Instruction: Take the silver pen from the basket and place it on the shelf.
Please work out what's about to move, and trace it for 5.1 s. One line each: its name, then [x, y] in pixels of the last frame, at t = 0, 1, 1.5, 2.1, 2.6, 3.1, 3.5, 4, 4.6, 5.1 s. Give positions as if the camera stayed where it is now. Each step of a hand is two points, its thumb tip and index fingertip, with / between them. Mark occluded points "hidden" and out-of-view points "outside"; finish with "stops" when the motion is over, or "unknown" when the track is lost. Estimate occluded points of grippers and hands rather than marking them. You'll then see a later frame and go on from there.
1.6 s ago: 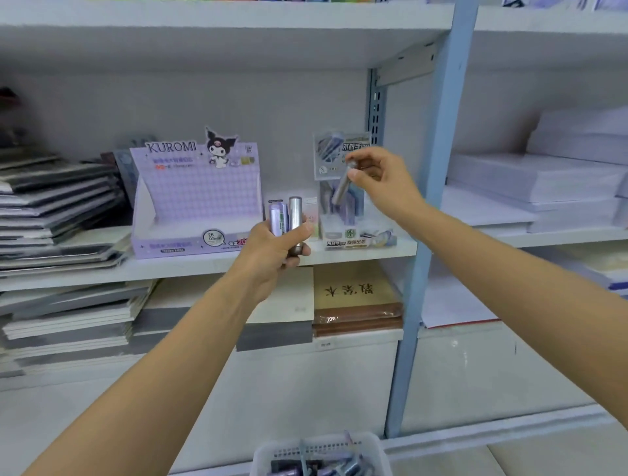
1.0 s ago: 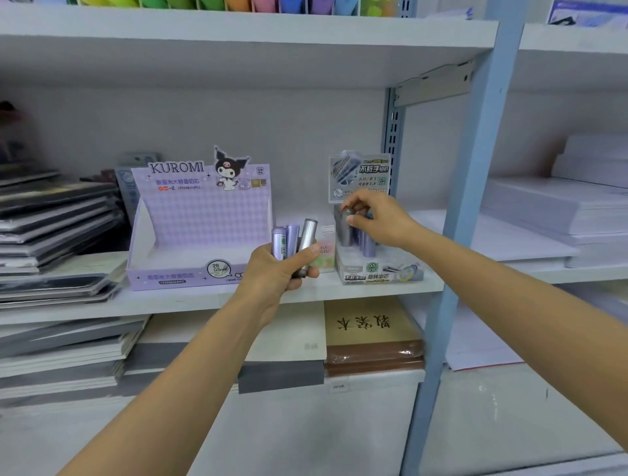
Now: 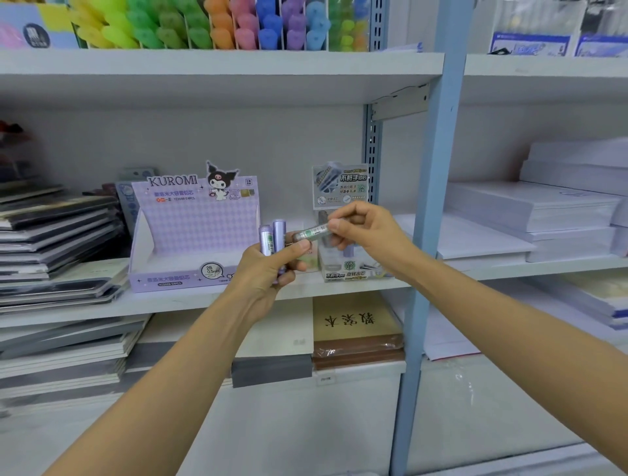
silver lead refill tube: [313, 233] [333, 213] [332, 233] [330, 237] hidden hidden hidden hidden hidden hidden
purple lead refill tube: [280, 240] [284, 242] [287, 247] [304, 248] [321, 234] [352, 259] [371, 234] [357, 241] [351, 244] [345, 248]
purple lead refill tube: [266, 244] [272, 243] [277, 253] [285, 253] [277, 245] [308, 247] [306, 264] [315, 261] [333, 260] [391, 243]
left hand: [311, 244]/[303, 241] [293, 246]/[305, 246] [300, 245]/[311, 246] [312, 249]/[314, 254] [314, 240]/[311, 241] [343, 249]/[328, 235] [313, 248]/[324, 251] [322, 256]/[325, 256] [345, 264]/[336, 257] [354, 285]/[350, 250]
right hand: [330, 227]/[329, 222] [340, 197]/[335, 186] [334, 219]/[328, 211] [334, 211]/[326, 208] [342, 237]/[343, 226] [349, 233]/[335, 222] [378, 218]/[372, 211] [357, 231]/[351, 222] [338, 242]/[334, 236] [398, 229]/[394, 228]

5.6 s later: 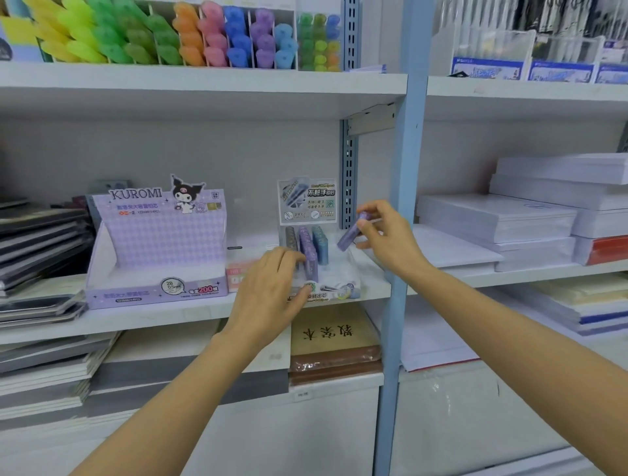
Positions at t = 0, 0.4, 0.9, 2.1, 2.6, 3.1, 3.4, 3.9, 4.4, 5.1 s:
purple lead refill tube: [352, 232] [336, 229] [331, 231] hidden hidden hidden hidden hidden hidden hidden
purple lead refill tube: hidden hidden hidden hidden hidden outside outside outside outside [243, 464]
silver lead refill tube: hidden hidden hidden outside outside outside outside outside outside [280, 439]
left hand: [309, 284]/[302, 258] [317, 285]/[308, 244] [317, 283]/[306, 246] outside outside outside outside outside outside [265, 457]/[263, 470]
right hand: [363, 218]/[357, 212] [341, 221]/[335, 214] [331, 225]/[328, 217] outside outside outside outside outside outside [282, 416]/[272, 426]

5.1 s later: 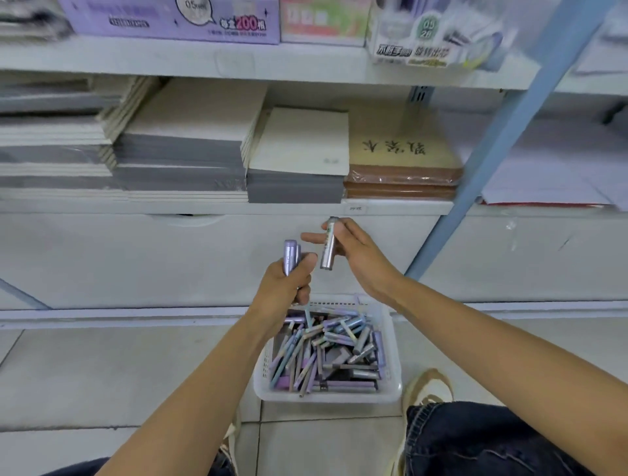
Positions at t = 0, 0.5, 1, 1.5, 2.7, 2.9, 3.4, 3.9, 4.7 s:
purple lead refill tube: [290, 259] [328, 153] outside outside outside outside outside outside outside
silver lead refill tube: [330, 244] [376, 137] outside outside hidden hidden hidden hidden hidden
light blue lead refill tube: [298, 259] [337, 160] outside outside outside outside outside outside outside
left hand: [313, 257]/[311, 267] [375, 162]/[361, 173] outside outside outside outside outside outside outside
right hand: [334, 224]/[321, 232] [386, 119]/[370, 92] outside outside outside outside outside outside outside

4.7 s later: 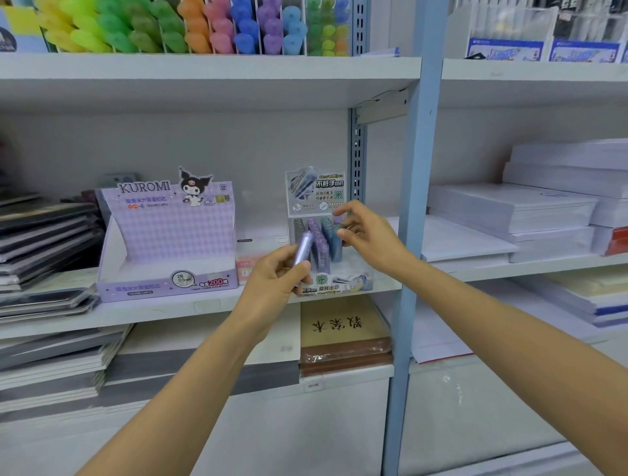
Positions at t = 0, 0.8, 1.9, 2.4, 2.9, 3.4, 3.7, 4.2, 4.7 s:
purple lead refill tube: [303, 250] [348, 226] [340, 231] hidden hidden hidden hidden hidden hidden
left hand: [308, 263]/[312, 244] [322, 272]/[319, 256] [312, 302]/[317, 271] [323, 298]/[324, 255] [302, 340]/[308, 314] outside outside outside outside
right hand: [339, 231]/[334, 221] [357, 213]/[352, 202] [342, 221]/[340, 222] [344, 270]/[343, 263] [337, 317]/[330, 303] outside outside outside outside

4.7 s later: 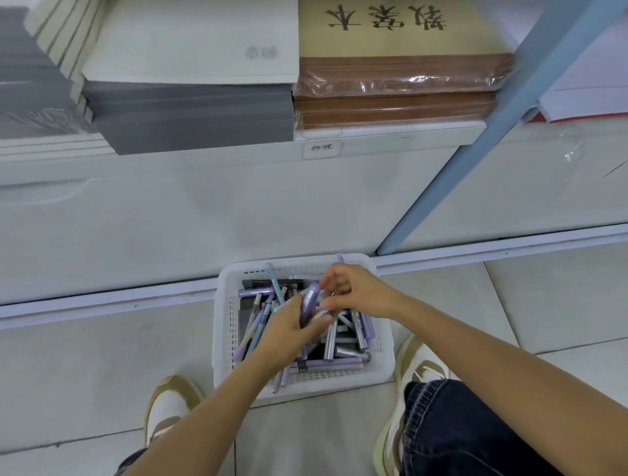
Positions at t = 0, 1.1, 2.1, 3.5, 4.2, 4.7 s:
purple lead refill tube: [309, 302] [287, 289] hidden hidden hidden hidden
left hand: [329, 315]/[317, 316] [304, 297]/[301, 309] unknown
right hand: [321, 304]/[321, 290] [325, 281]/[323, 279] unknown

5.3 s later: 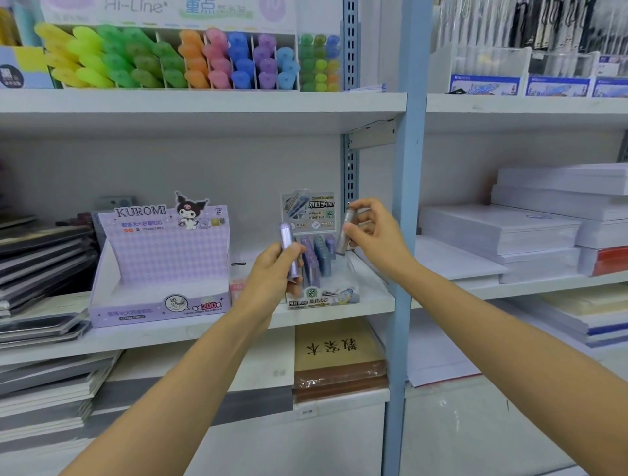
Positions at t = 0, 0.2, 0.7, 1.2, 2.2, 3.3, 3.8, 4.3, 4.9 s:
purple lead refill tube: [289, 249] [286, 250] [288, 256] [298, 256] [336, 251] [333, 252] hidden hidden hidden
silver lead refill tube: [344, 232] [343, 232] [335, 246] hidden hidden hidden hidden hidden hidden
left hand: [297, 245]/[305, 255] [295, 245]/[303, 247] [296, 254]/[289, 250] [303, 258]/[303, 249] [301, 332]/[306, 287] [297, 330]/[305, 288] outside outside outside
right hand: [347, 224]/[349, 208] [346, 223]/[349, 212] [336, 245]/[333, 236] [332, 222]/[327, 214] [338, 242]/[334, 239] [335, 248]/[333, 239] outside outside outside

